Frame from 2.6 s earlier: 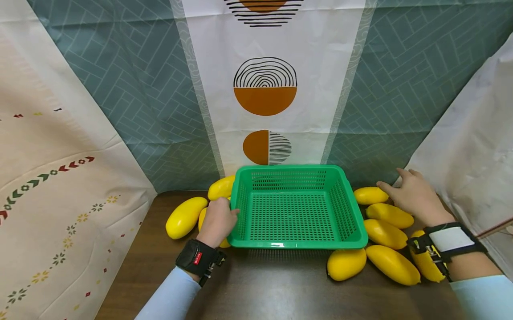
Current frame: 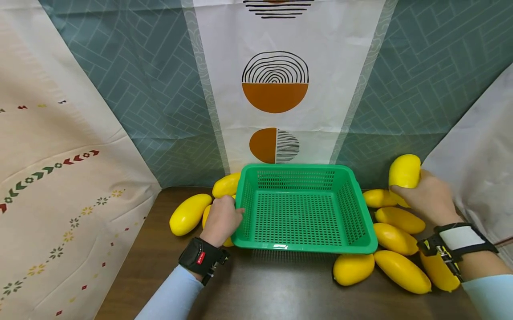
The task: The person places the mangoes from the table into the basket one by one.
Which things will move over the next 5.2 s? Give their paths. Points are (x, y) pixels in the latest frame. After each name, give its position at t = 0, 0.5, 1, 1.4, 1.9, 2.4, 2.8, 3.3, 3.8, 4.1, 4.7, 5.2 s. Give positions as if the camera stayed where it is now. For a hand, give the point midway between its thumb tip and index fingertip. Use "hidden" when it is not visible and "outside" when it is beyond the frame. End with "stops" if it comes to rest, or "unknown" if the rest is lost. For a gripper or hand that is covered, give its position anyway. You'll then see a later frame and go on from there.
large light-yellow mango: (405, 176) (350, 170) (321, 186) (316, 194) (313, 193) (313, 195) stops
right hand: (400, 185) (355, 175) (328, 186) (321, 193) (320, 193) (321, 193) (323, 190) (360, 168) (375, 194) stops

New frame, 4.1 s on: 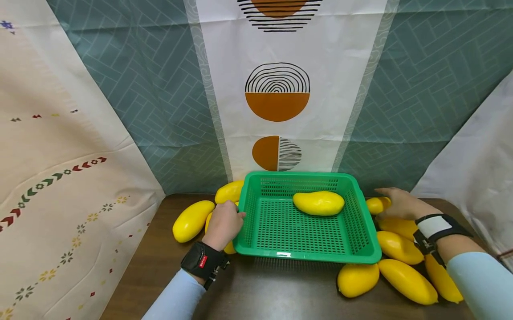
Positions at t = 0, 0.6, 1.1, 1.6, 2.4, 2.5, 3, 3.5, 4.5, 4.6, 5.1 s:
small yellow mango: (380, 205) (378, 205) (381, 203) (388, 198) (358, 181) (352, 184) (332, 206) (327, 220) (324, 224) stops
right hand: (374, 205) (374, 206) (377, 204) (383, 199) (355, 182) (349, 185) (329, 207) (325, 225) stops

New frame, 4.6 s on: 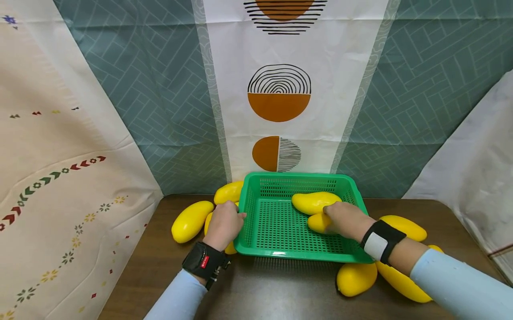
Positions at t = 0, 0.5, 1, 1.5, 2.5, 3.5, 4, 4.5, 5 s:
small yellow mango: (323, 224) (324, 227) (332, 236) stops
golden-yellow mango: (404, 228) (404, 228) (404, 228) (404, 228) (404, 228) (400, 223) (396, 220) (395, 191) (346, 186)
right hand: (324, 227) (325, 228) (324, 223) (352, 181) (398, 219) (398, 226) (393, 224) (392, 194) (345, 188)

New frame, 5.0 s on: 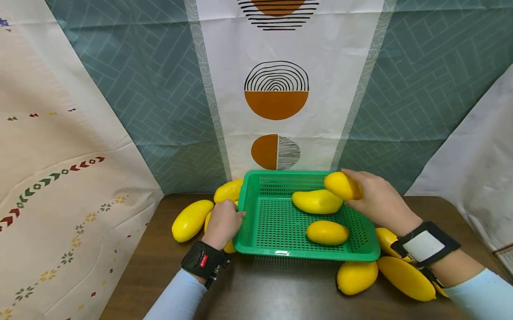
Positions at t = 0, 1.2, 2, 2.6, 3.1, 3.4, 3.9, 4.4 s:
golden-yellow mango: (343, 186) (324, 219) (326, 219) (330, 219) stops
right hand: (344, 187) (327, 218) (328, 217) (357, 199) (383, 213) (387, 226) (386, 237) (385, 239)

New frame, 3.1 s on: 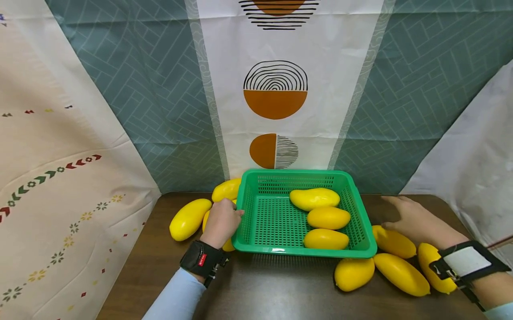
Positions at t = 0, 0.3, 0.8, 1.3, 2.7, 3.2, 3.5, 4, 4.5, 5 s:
golden-yellow mango: (394, 242) (394, 242) (390, 241) (389, 240) (371, 184) (316, 186) (289, 201) (277, 224) (275, 233) (275, 236)
right hand: (380, 212) (383, 224) (383, 235) (381, 237) (370, 183) (314, 185) (286, 202) (272, 225) (272, 233) (272, 236)

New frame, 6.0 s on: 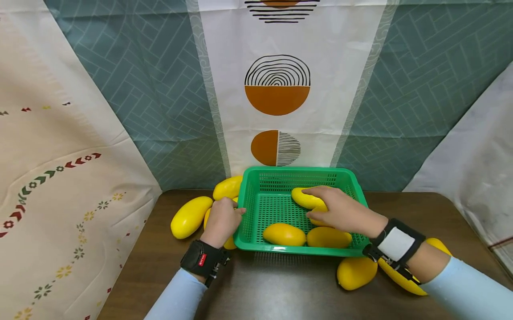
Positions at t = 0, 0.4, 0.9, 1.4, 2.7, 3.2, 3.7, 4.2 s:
long yellow mango: hidden hidden hidden hidden (404, 274) (401, 257) (395, 224) (374, 186)
right hand: (303, 203) (331, 199) (365, 203) (386, 232) (389, 267) (390, 252) (392, 223) (373, 184)

